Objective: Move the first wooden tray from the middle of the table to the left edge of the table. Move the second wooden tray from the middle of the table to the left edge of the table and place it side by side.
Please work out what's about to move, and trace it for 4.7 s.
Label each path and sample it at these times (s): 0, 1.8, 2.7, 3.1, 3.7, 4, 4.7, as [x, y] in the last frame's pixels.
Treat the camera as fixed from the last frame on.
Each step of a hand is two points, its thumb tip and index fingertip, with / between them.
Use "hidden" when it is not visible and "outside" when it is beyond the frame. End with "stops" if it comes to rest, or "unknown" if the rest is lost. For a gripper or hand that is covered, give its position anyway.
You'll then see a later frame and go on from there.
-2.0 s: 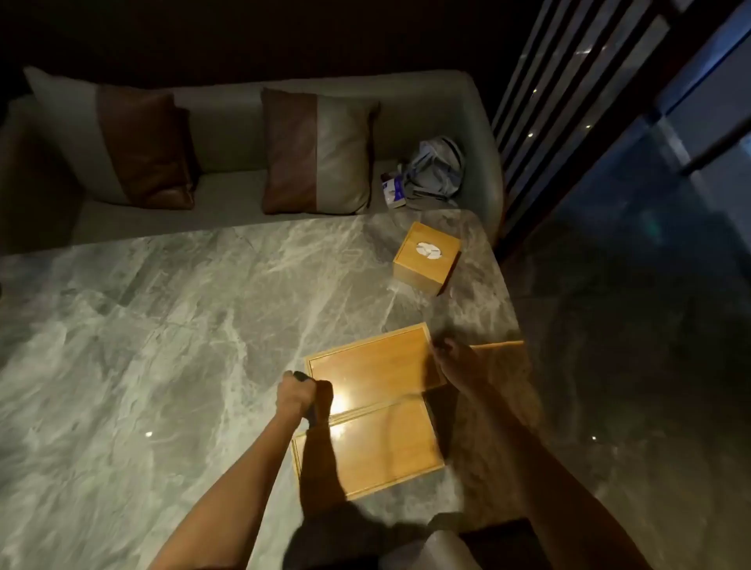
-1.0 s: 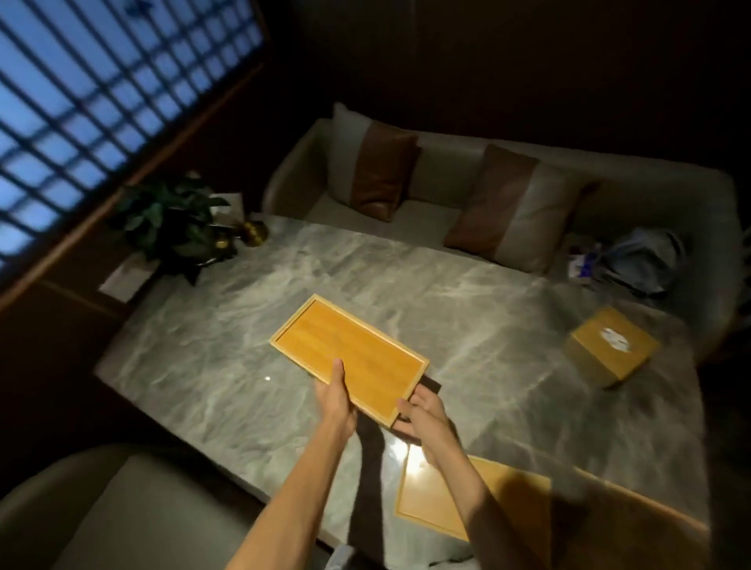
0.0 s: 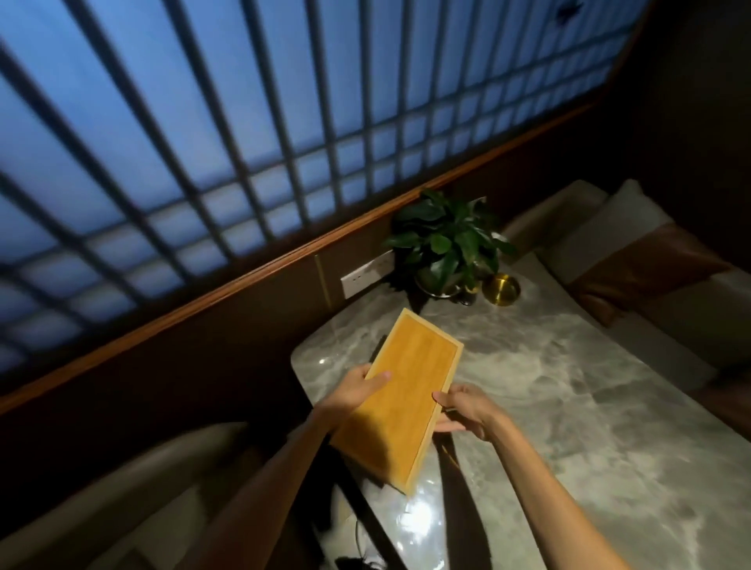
rectangular wooden tray: [400, 396] [383, 322] [379, 317] stops
left hand: [391, 373]/[391, 378] [339, 329]/[330, 335] [335, 322]/[330, 331] [344, 318]/[329, 321] [560, 383]/[535, 388] outside outside
right hand: [435, 397]/[431, 404] [404, 323]/[417, 321] [394, 321]/[406, 318] [392, 321]/[406, 313] [644, 421]/[643, 444] outside outside

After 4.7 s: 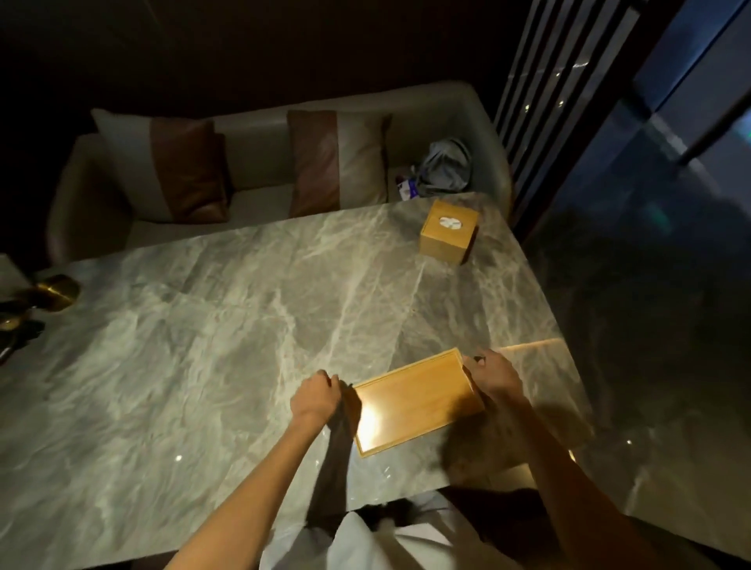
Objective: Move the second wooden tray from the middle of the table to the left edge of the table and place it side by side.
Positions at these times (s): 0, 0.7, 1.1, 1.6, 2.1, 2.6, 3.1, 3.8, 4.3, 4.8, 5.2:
rectangular wooden tray: [415, 401] [356, 360] [97, 295] outside outside outside outside outside [6, 428] stops
left hand: [334, 374]/[327, 387] [307, 385]/[295, 370] [73, 302]/[79, 302] outside outside outside outside outside outside outside [96, 306]/[106, 310]
right hand: [467, 356]/[474, 359] [417, 359]/[426, 354] [167, 333]/[200, 318] outside outside [19, 418]/[28, 392] [37, 402]/[47, 385] [37, 399]/[49, 383] [35, 401]/[45, 395] [8, 353]/[38, 359] [196, 284]/[212, 284]

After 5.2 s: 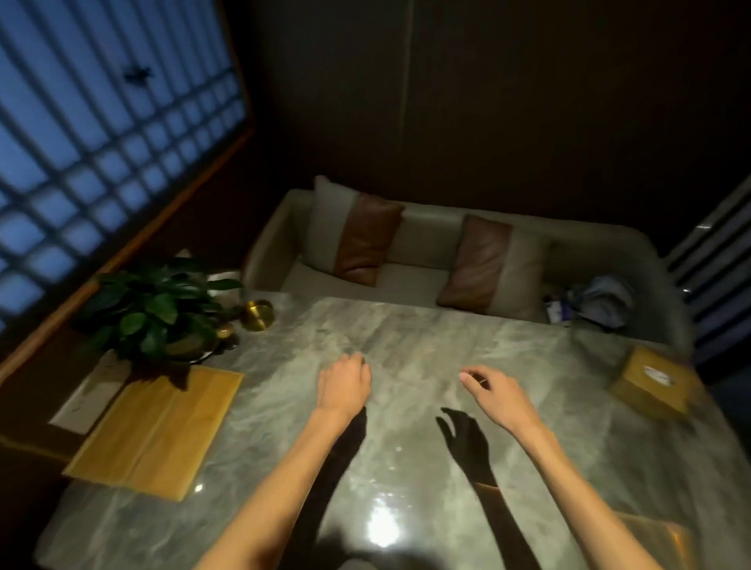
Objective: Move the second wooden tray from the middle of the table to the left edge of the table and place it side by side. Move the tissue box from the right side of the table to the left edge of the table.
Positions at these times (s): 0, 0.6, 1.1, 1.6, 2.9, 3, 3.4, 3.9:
wooden tissue box: [655, 382] [655, 382] [660, 372] [646, 378] [208, 569] outside outside [94, 567]
left hand: [366, 365]/[363, 369] [589, 384]/[582, 382] [632, 364]/[618, 363] [633, 378]/[626, 368] outside outside outside outside
right hand: [461, 376]/[461, 376] outside/[747, 431] [677, 374]/[694, 382] [661, 390]/[670, 384] outside/[231, 518] outside/[202, 533] outside/[190, 544] [95, 552]/[102, 519]

